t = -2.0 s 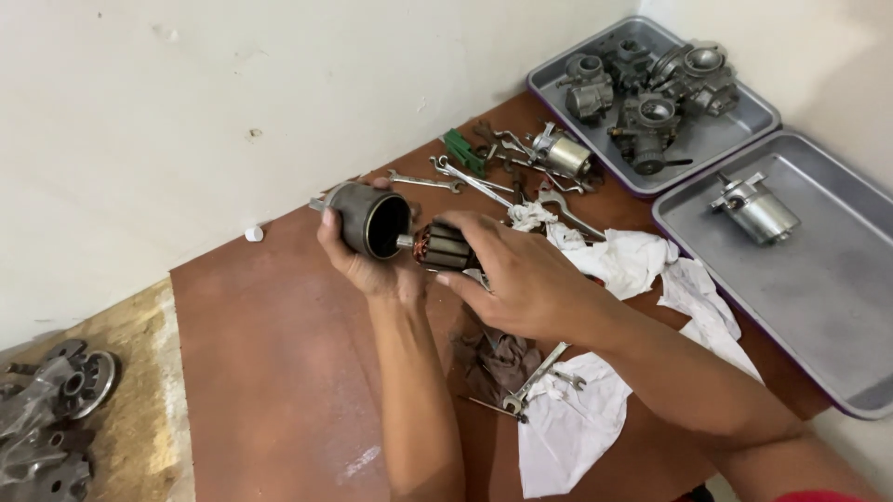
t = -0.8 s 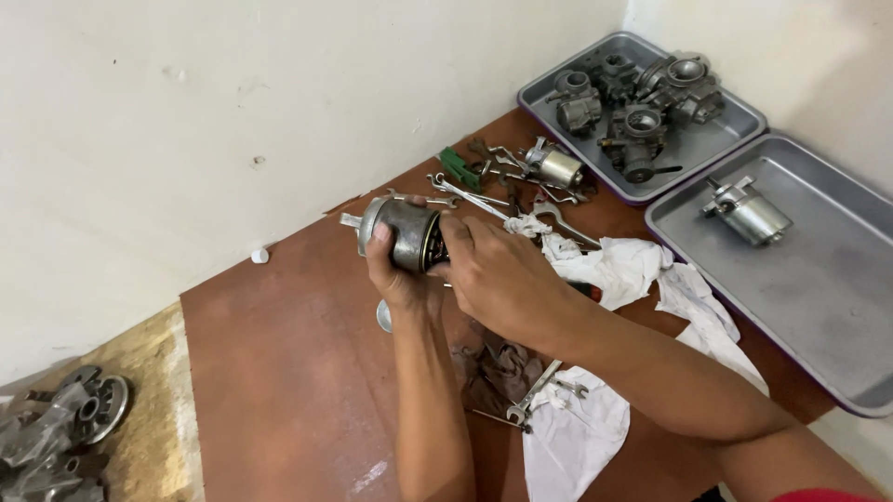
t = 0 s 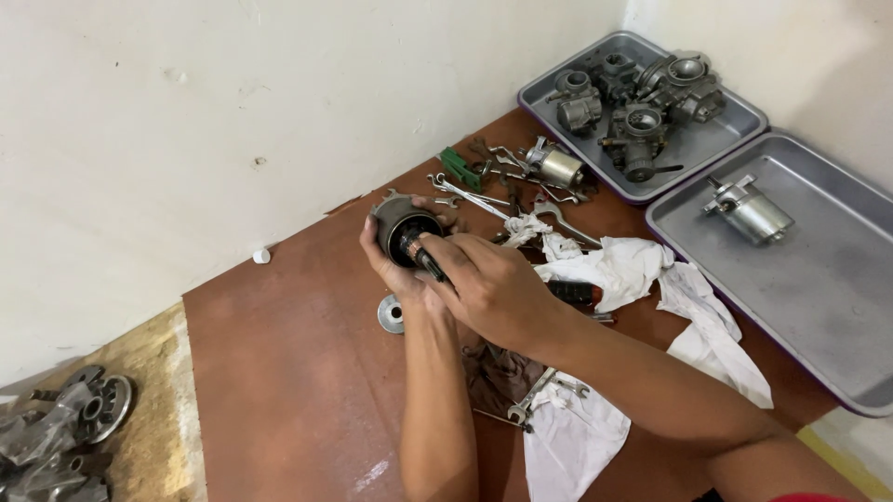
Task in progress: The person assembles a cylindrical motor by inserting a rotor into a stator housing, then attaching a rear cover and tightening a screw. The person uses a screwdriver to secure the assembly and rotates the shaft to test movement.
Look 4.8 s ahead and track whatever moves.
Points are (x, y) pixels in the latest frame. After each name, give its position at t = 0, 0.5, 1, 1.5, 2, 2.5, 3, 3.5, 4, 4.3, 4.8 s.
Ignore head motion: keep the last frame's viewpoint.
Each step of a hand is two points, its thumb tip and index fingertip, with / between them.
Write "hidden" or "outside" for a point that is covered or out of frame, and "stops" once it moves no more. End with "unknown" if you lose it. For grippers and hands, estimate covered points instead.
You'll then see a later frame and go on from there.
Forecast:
dark cylindrical stator housing: (406, 231) (413, 229) (415, 229) (423, 231) (433, 231) (447, 239) (450, 240) (453, 240) (453, 240) (457, 235) (447, 243)
rotor with copper windings and shaft: (416, 248) (425, 246) (429, 242) (439, 242) (449, 238) (458, 245) (458, 246) (462, 246) (459, 241) (465, 236) (454, 243)
left hand: (364, 221)/(411, 203) (370, 218)/(409, 203) (374, 219)/(408, 210) (382, 222)/(412, 217) (400, 217)/(432, 216) (412, 203)/(457, 204) (420, 211)/(456, 219) (427, 202)/(462, 212) (420, 210)/(462, 216) (417, 212)/(456, 213) (418, 211)/(454, 212)
right hand: (427, 269)/(427, 239) (435, 256)/(432, 233) (430, 253)/(438, 234) (438, 253)/(440, 234) (448, 246)/(458, 232) (484, 247)/(441, 230) (469, 249)/(447, 237) (462, 259)/(448, 237) (439, 260)/(458, 231) (442, 253)/(463, 229) (439, 257)/(441, 235)

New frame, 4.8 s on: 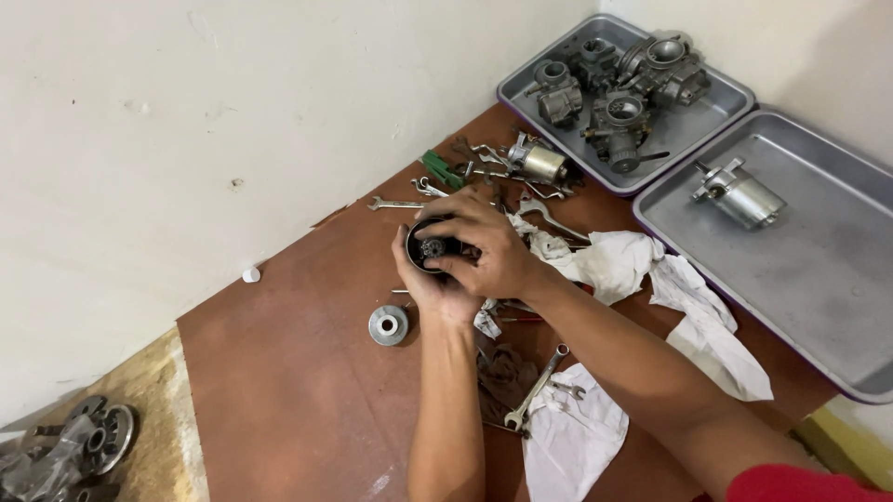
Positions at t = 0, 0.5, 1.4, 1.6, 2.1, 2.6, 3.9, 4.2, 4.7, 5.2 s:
dark cylindrical stator housing: (433, 244) (435, 242) (380, 244) (384, 247) (386, 248) (385, 251) (374, 254) (378, 259) (377, 263) (400, 257)
rotor with copper windings and shaft: (434, 247) (437, 245) (420, 248) (426, 251) (429, 264) (426, 271) (408, 283) (413, 287) (425, 284) hidden
left hand: (400, 215)/(437, 213) (398, 218)/(435, 216) (363, 221)/(364, 229) (360, 228)/(361, 234) (359, 236)/(367, 224) (362, 247)/(358, 215) (359, 262)/(365, 214) (298, 286)/(375, 215) (308, 263)/(354, 218) (310, 272)/(387, 210)
right hand: (420, 262)/(421, 239) (417, 257)/(440, 236) (428, 258)/(422, 230) (432, 251)/(424, 226) (427, 272)/(444, 279) (416, 286)/(429, 282) (412, 276)/(433, 300) (416, 280)/(433, 312) (426, 270)/(432, 299) (408, 298)/(422, 243)

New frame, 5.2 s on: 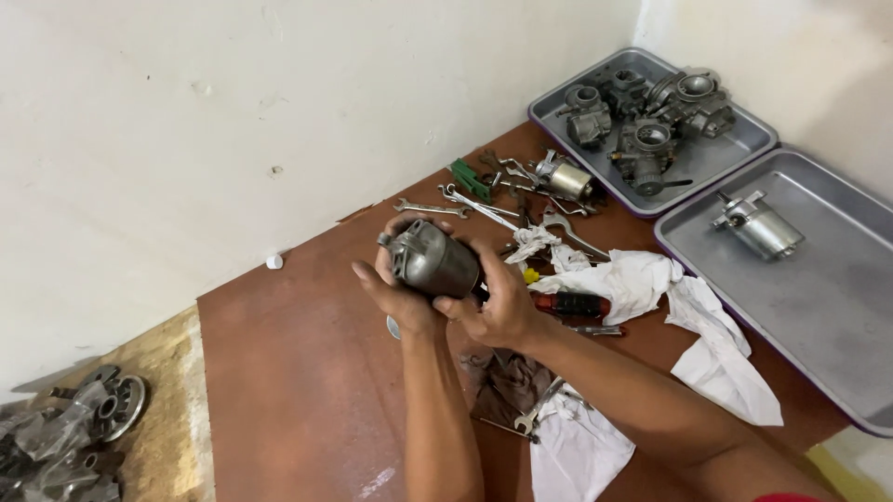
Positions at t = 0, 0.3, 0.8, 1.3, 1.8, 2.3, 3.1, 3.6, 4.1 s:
dark cylindrical stator housing: (434, 261) (456, 249) (445, 258) (455, 264) (465, 251) (461, 250) (420, 263) (414, 262) (412, 256)
left hand: (349, 266)/(426, 214) (412, 311)/(446, 186) (468, 262)/(446, 214) (425, 235)/(458, 223) (430, 221)/(455, 211) (434, 220)/(456, 213) (390, 255)/(412, 239) (386, 254)/(409, 236) (369, 246)/(396, 225)
right hand: (437, 301)/(454, 249) (482, 260)/(444, 249) (458, 289)/(443, 251) (438, 298)/(445, 277) (434, 301)/(460, 267) (437, 271)/(460, 271) (449, 286)/(453, 260) (439, 285)/(458, 264) (450, 278)/(459, 258)

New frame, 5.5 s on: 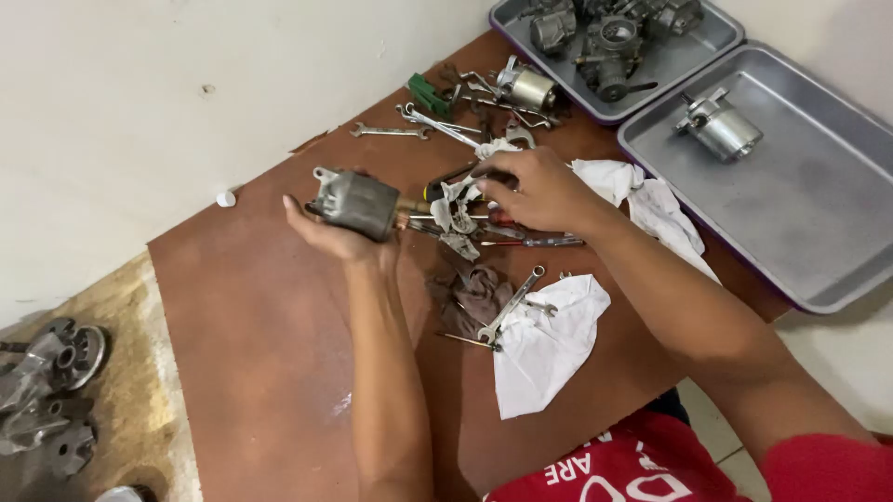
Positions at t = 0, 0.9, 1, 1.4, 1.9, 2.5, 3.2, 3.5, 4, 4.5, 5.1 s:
dark cylindrical stator housing: (357, 204) (406, 227) (415, 219) (426, 215) (407, 203) (403, 202) (399, 200) (395, 200) (391, 202) (388, 201) (378, 196)
rotor with copper windings and shaft: (409, 208) (444, 272) (447, 278) (455, 259) (437, 210) (440, 206) (436, 208) (433, 208) (430, 210) (432, 204) (420, 203)
left hand: (285, 192)/(343, 174) (330, 186)/(396, 183) (337, 185)/(406, 181) (352, 183)/(417, 180) (374, 188)/(398, 183) (366, 190)/(383, 175) (358, 187)/(379, 171) (354, 186)/(376, 171) (352, 190)/(375, 178) (345, 189)/(368, 174) (338, 185)/(357, 172)
right hand: (485, 192)/(478, 179) (389, 276)/(361, 177) (395, 265)/(378, 175) (430, 202)/(402, 183) (435, 222)/(441, 195) (434, 217)/(442, 200) (426, 215)/(434, 199) (425, 217)/(434, 199) (427, 221)/(434, 197) (427, 211)/(433, 204) (476, 181)/(476, 212)

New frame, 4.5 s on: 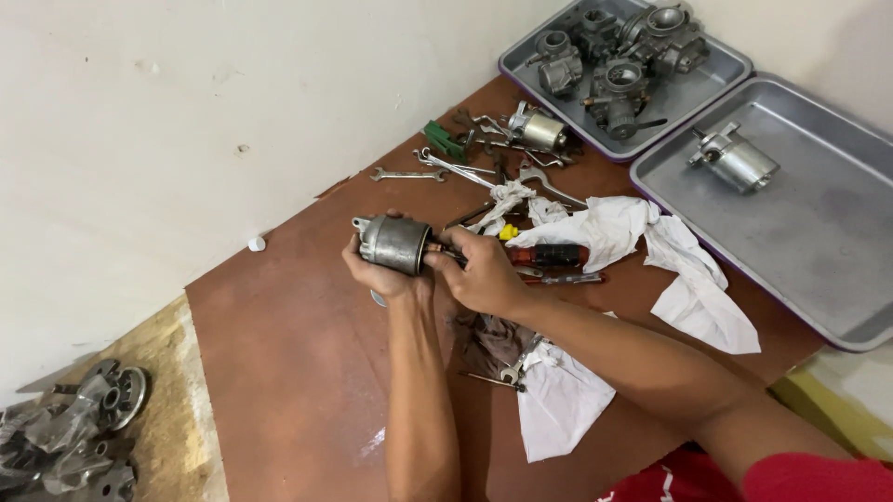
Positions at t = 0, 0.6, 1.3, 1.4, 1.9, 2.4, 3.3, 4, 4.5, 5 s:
dark cylindrical stator housing: (393, 244) (383, 239) (392, 236) (410, 235) (440, 227) (331, 239) (250, 270) (263, 259) (293, 249) (290, 258)
rotor with copper windings and shaft: (434, 248) (424, 244) (439, 243) (458, 246) (485, 245) (380, 241) (297, 259) (296, 252) (310, 257) (303, 268)
round silver motor end cover: (380, 297) (380, 297) (380, 297) (380, 297) (380, 297) (380, 297) (386, 273) (411, 281) (405, 290) (408, 275)
left hand: (351, 234)/(373, 219) (345, 230)/(363, 218) (339, 230)/(357, 221) (359, 227)/(378, 218) (396, 213)/(411, 211) (282, 246)/(300, 212) (193, 282)/(215, 255) (217, 269)/(234, 238) (265, 240)/(275, 224) (264, 241)/(268, 227)
right hand: (430, 255)/(435, 247) (476, 224)/(478, 253) (466, 265)/(468, 227) (466, 264)/(469, 235) (489, 252)/(497, 241) (503, 241)/(500, 237) (388, 300)/(380, 252) (435, 304)/(410, 235) (431, 316)/(407, 240) (426, 307)/(407, 224)

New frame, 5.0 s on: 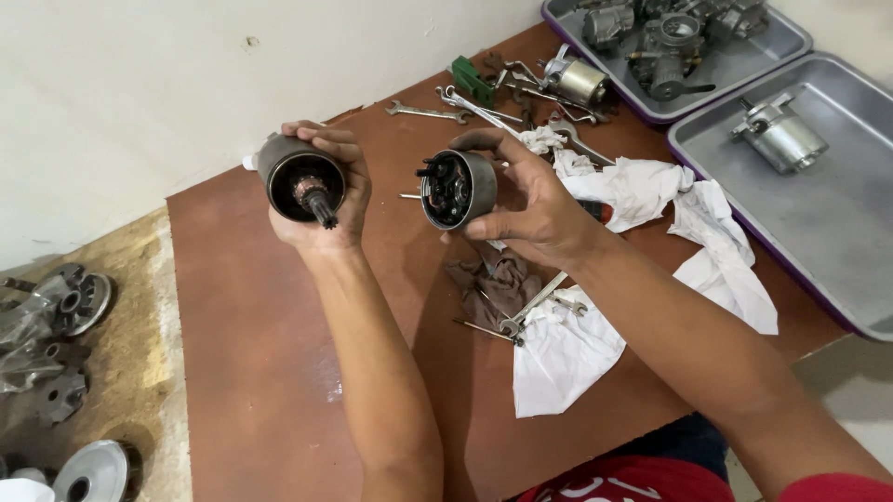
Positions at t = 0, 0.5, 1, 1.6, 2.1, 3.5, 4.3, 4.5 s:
dark cylindrical stator housing: (300, 180) (307, 179) (312, 178) (318, 176) (328, 176) (359, 173) (380, 170) (380, 169)
rotor with copper windings and shaft: (313, 194) (314, 191) (318, 182) (328, 179) (340, 181) (383, 179) (403, 177) (402, 176)
round silver motor end cover: (458, 190) (462, 196) (461, 194) (461, 205) (459, 206) (449, 192) (437, 198) (436, 200)
left hand: (273, 154)/(281, 135) (288, 159)/(289, 138) (299, 169)/(295, 144) (297, 167)/(303, 141) (300, 167)/(314, 139) (320, 163)/(350, 135) (352, 152)/(381, 129) (351, 153)/(380, 130)
right hand: (461, 246)/(452, 146) (463, 252)/(454, 153) (466, 248)/(451, 149) (509, 213)/(463, 151) (489, 244)/(456, 149) (445, 234)/(467, 166) (444, 219)/(441, 203) (447, 214)/(440, 210)

